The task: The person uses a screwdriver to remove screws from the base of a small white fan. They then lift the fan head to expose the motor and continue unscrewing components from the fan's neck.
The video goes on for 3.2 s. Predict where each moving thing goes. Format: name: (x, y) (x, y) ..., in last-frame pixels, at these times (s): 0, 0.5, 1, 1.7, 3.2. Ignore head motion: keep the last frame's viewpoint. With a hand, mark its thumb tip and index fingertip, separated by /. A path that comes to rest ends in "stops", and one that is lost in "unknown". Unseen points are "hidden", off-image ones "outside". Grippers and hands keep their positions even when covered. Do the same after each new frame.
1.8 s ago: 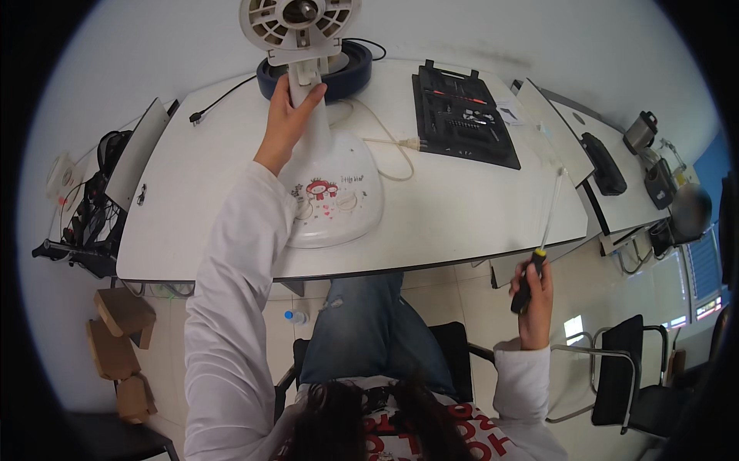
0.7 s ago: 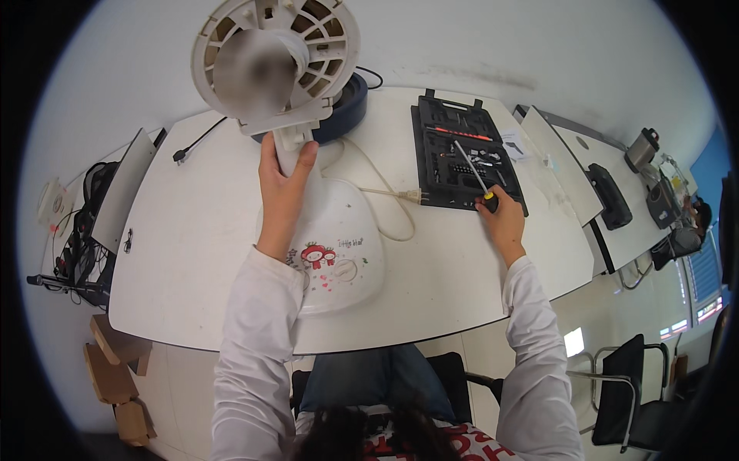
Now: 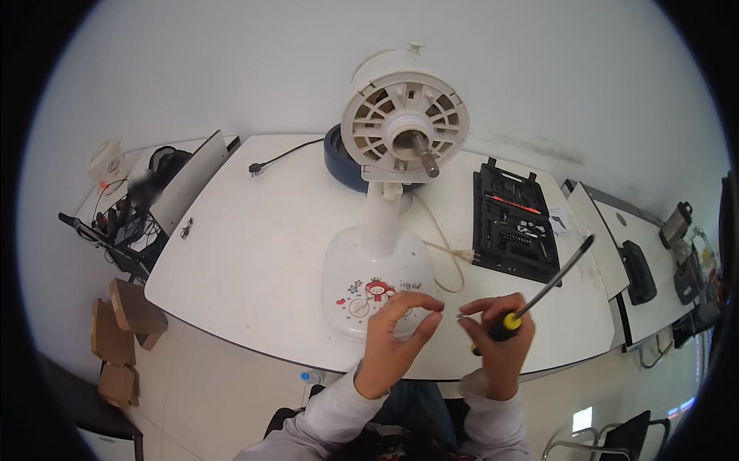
black and yellow screwdriver: (520, 313) (483, 328) (479, 330) (473, 335) (437, 329)
small metal screw: (460, 315) (437, 324) (377, 305) (387, 313) (346, 288)
left hand: (437, 316)/(437, 305) (431, 324)/(437, 318) (368, 309)/(376, 303) (380, 315)/(379, 307) (393, 315)/(399, 301)
right hand: (459, 321)/(490, 316) (441, 328)/(459, 325) (470, 330)/(476, 320) (478, 327)/(481, 322) (427, 337)/(440, 315)

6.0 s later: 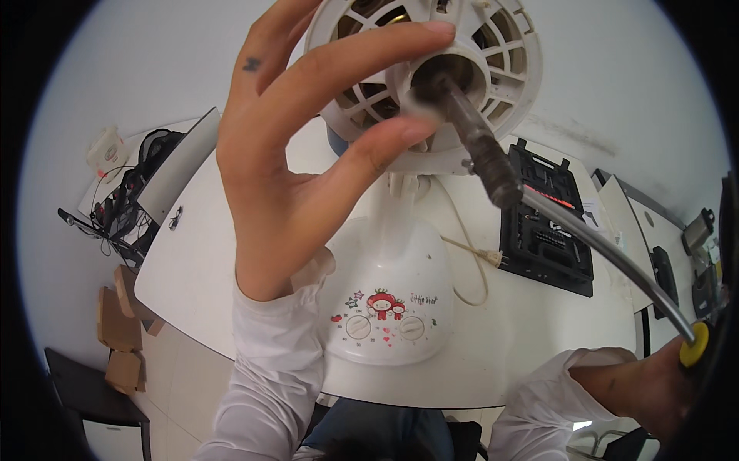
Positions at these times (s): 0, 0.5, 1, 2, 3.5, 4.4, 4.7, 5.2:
small white fan: (401, 182) (403, 180) (412, 183) (419, 168) hidden (410, 161) (413, 160) (406, 162)
black and yellow screwdriver: hidden (643, 333) (635, 336) (615, 342) (601, 343) (614, 333) (612, 335) (582, 347)
left hand: (402, 126)/(419, 44) (379, 110)/(384, 48) (409, 140)/(394, 20) (421, 193)/outside unknown

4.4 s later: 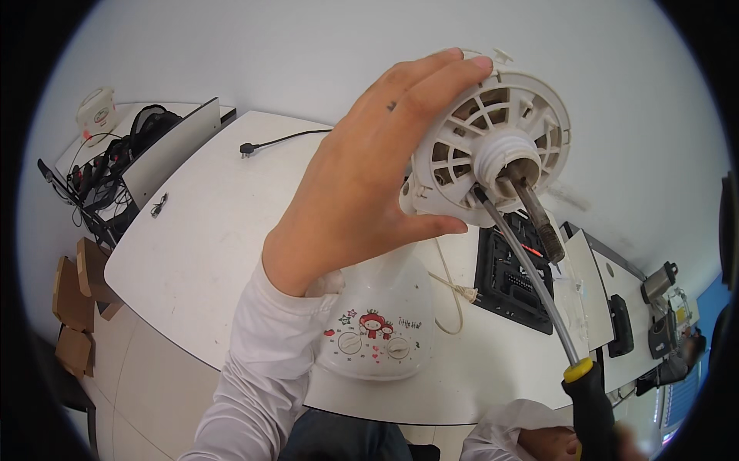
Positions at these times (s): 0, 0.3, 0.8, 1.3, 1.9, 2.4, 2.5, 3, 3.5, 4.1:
black and yellow screwdriver: (573, 357) (581, 350) (563, 355) (543, 370) (547, 359) (566, 335) (560, 325) (568, 322) (572, 325) (576, 317)
left hand: (458, 228)/(485, 71) (456, 224)/(487, 74) (450, 222)/(477, 70) (450, 222)/(473, 71) (452, 216)/(475, 72) (450, 206)/(462, 69) (446, 204)/(456, 69) (450, 210)/(464, 71) stops
right hand: outside outside outside outside outside outside (571, 455)/(621, 425) (583, 441)/(618, 409) (585, 454)/(634, 424) (609, 425)/(649, 393)

